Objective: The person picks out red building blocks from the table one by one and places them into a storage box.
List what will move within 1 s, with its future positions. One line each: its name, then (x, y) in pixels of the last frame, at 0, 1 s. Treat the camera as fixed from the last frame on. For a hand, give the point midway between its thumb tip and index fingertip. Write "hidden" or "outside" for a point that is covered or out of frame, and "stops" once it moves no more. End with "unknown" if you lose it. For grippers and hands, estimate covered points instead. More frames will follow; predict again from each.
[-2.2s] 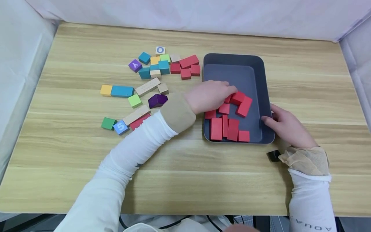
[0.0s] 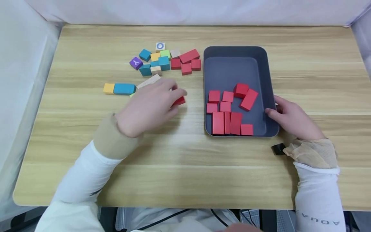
long red block: (178, 101) (233, 89)
left hand: (182, 102) (234, 88)

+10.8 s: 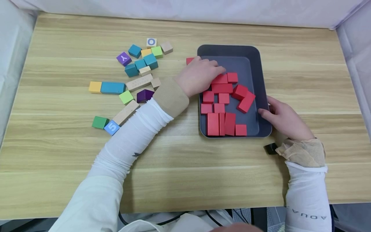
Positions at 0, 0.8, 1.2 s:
left hand: (219, 75) (219, 61) (193, 58)

